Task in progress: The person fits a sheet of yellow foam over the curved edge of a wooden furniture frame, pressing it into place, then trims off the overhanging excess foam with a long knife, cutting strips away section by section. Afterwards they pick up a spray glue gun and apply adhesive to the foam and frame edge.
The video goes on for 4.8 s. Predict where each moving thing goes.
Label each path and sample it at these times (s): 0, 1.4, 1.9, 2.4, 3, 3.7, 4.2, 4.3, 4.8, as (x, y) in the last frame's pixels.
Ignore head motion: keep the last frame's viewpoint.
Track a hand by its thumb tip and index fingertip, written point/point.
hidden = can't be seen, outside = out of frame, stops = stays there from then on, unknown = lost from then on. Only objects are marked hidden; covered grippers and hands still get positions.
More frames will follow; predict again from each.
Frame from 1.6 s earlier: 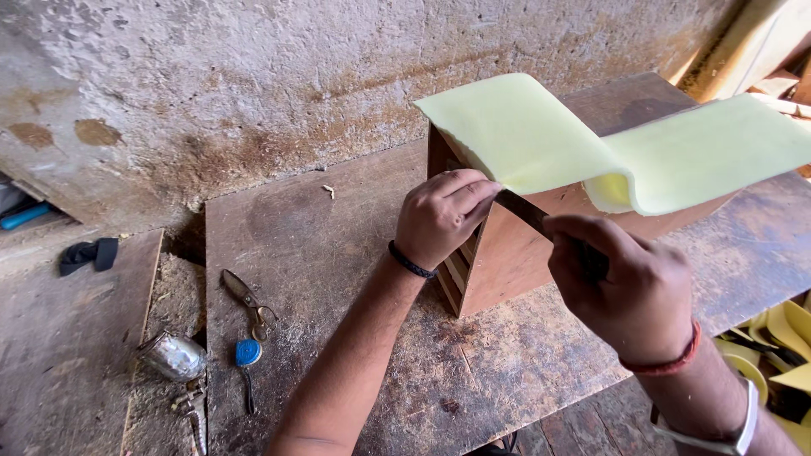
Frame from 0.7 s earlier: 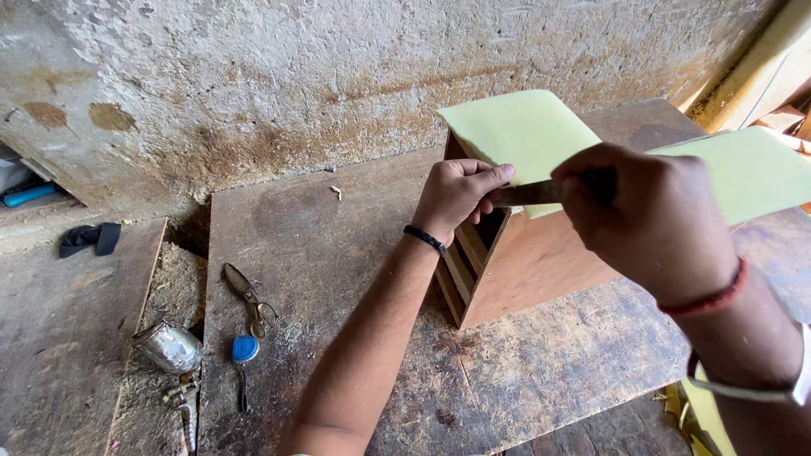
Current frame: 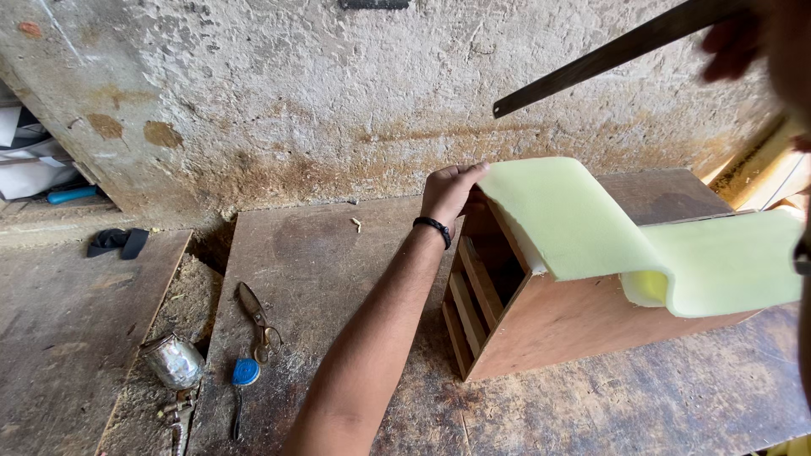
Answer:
long knife blade: (608, 56) (516, 131) (559, 133) (542, 234) (603, 345) (789, 419) (731, 333) (800, 284) (807, 283)
large yellow foam sheet: (634, 247) (613, 250) (620, 255) (626, 273) stops
short yellow foam strip: hidden hidden (479, 198) (476, 221) (442, 273) outside stops
left hand: (485, 169)/(479, 181) (472, 178)/(471, 180) (460, 184)/(460, 185) (442, 196)/(440, 195) (426, 291)/(426, 280) (703, 421)/(703, 398) (764, 299)/(754, 269) (778, 298)/(776, 273) (778, 299)/(784, 277)
right hand: (692, 21)/(677, 51) (544, 59)/(543, 72) (567, 53)/(565, 79) (571, 163)/(565, 162) (772, 359)/(735, 354) outside (713, 348)/(703, 343) (710, 332)/(701, 329) (706, 328)/(694, 326)

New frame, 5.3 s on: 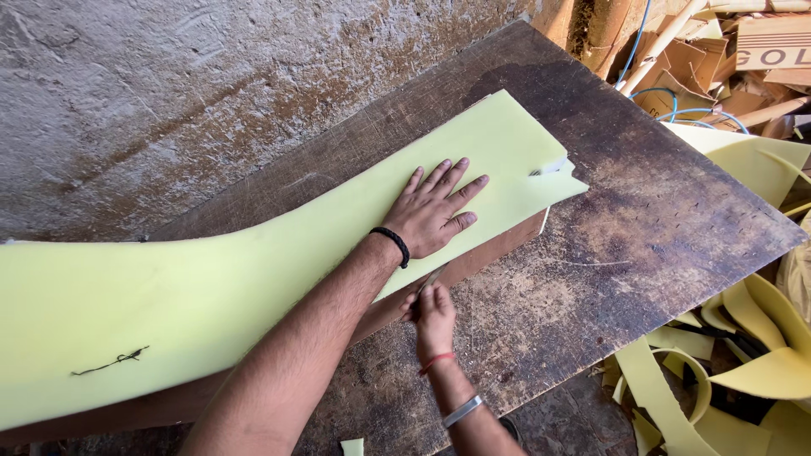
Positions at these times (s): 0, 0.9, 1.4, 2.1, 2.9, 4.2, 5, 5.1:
long knife blade: (539, 171) (487, 191) (458, 205) (378, 235) (302, 245) (164, 243) (58, 275) (110, 336)
long yellow foam strip: hidden (512, 212) (512, 212) (512, 212) (366, 286) (254, 281) (178, 342) (178, 349)
left hand: (474, 217)/(484, 180) (401, 256)/(411, 216) (373, 295)/(374, 239) (280, 343)/(276, 288) (213, 344)/(207, 349) (168, 383)/(151, 365) outside outside
right hand: (440, 274)/(428, 278) (398, 299)/(387, 299) (364, 308)/(353, 307) (303, 333)/(297, 335) (248, 362)/(243, 356) (199, 366)/(200, 362) (140, 370)/(142, 359) (141, 372)/(144, 361)

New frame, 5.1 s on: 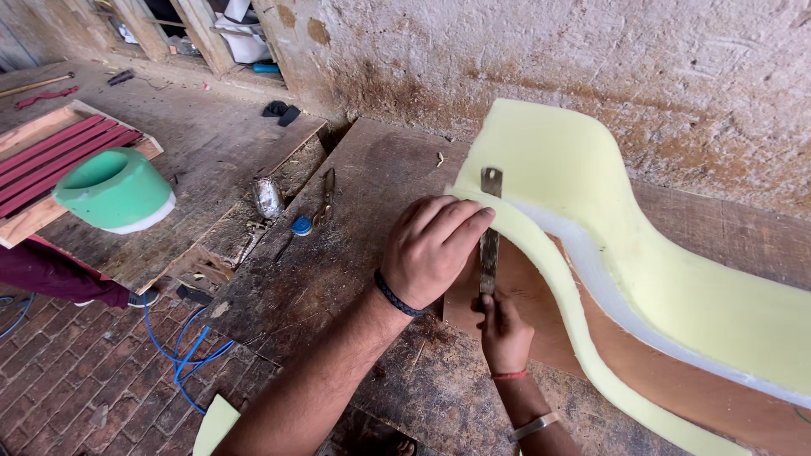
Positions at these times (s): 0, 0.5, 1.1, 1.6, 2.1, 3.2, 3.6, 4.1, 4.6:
long knife blade: (489, 243) (463, 275) (515, 454) outside outside outside outside outside outside
long yellow foam strip: (577, 323) (549, 354) (547, 443) outside outside outside outside stops
left hand: (479, 226)/(486, 209) (451, 260)/(453, 246) (428, 363)/(443, 354) outside outside outside outside outside outside
right hand: (486, 287)/(488, 279) (483, 326)/(485, 319) outside outside outside outside outside outside outside

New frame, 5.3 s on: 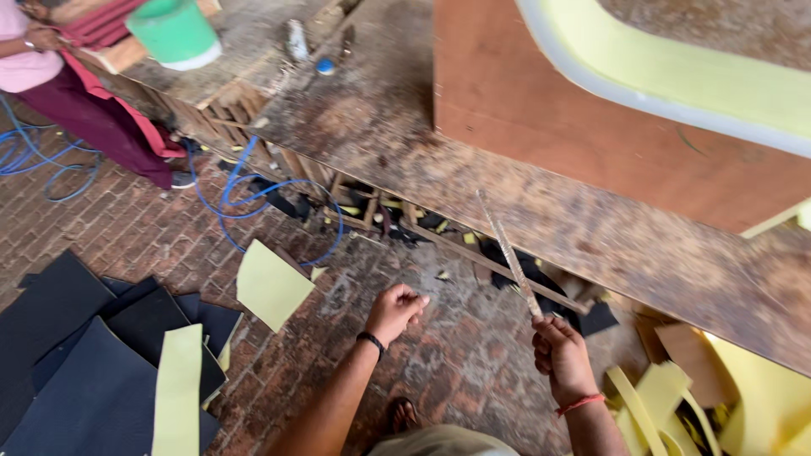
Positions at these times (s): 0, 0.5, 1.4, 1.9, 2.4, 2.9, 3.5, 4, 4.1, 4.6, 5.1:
long knife blade: (509, 257) (377, 217) (345, 120) (351, 107) (361, 112) (358, 133) (334, 109) stops
left hand: (425, 298)/(416, 307) (299, 271)/(288, 260) (345, 81)/(349, 75) (323, 38)/(327, 34) (300, 34)/(304, 33) (300, 91)/(306, 94) (313, 111)/(329, 122) (351, 169)/(359, 177) (361, 182)/(370, 190) (419, 226)/(429, 230) (547, 172)/(563, 160)
right hand: (540, 321)/(540, 328) (402, 256)/(403, 263) (362, 148)/(365, 153) (356, 133)/(357, 138) (360, 138)/(360, 144) (345, 159)/(352, 162) (352, 127)/(343, 132) (404, 195)/(393, 199) (411, 210)/(404, 212) (447, 291)/(452, 289) (535, 318)/(531, 336)

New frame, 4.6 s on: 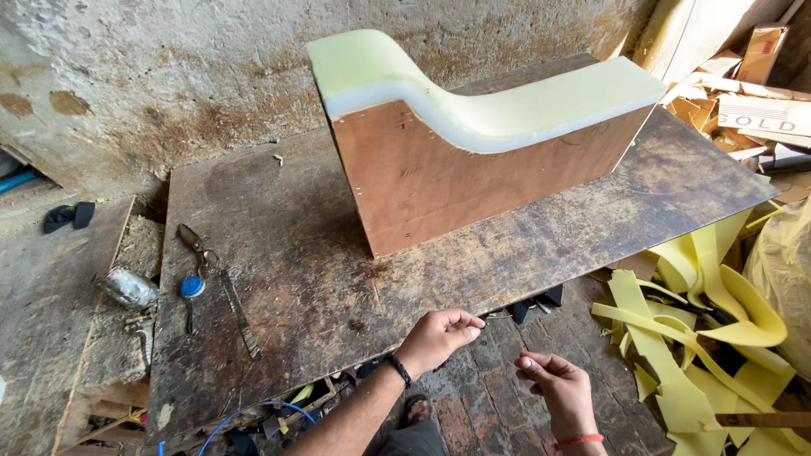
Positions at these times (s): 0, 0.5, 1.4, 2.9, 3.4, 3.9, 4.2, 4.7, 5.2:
curved wooden furniture frame: (482, 184) (482, 184) (424, 226) (465, 208) (461, 198) (381, 218) stops
large yellow foam sheet: (488, 111) (488, 111) (450, 138) (435, 222) (418, 212) (416, 189) stops
left hand: (476, 333)/(480, 328) (521, 207)/(517, 191) (567, 131)/(543, 109) (547, 243)/(512, 220) (544, 260)/(513, 260) (449, 376)/(429, 369) outside (197, 424)/(191, 417) (121, 388)/(111, 384)
right hand: (528, 362)/(525, 357) (586, 315)/(599, 331) (658, 130)/(646, 134) (598, 289)/(588, 286) (574, 266)/(568, 272) (485, 357)/(481, 365) (391, 379)/(385, 385) (221, 337)/(219, 324) (133, 304)/(164, 262)

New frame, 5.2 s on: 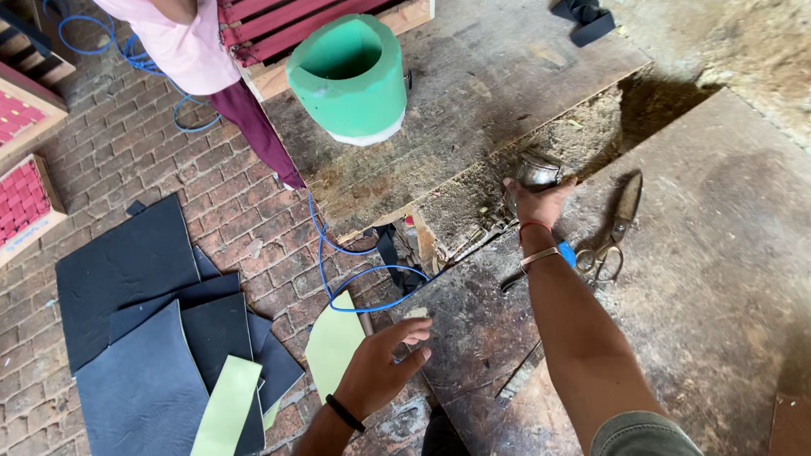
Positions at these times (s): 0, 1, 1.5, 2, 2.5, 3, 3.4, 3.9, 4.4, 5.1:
metal spray glue gun: (535, 177) (481, 268) outside hidden hidden hidden hidden hidden hidden hidden
blue air hose: (374, 304) (341, 311) (364, 346) outside outside outside outside outside outside outside
left hand: (425, 354)/(425, 321) (456, 357)/(450, 353) outside outside outside outside outside outside outside outside
right hand: (511, 182)/(576, 179) (470, 300)/(583, 225) outside unknown

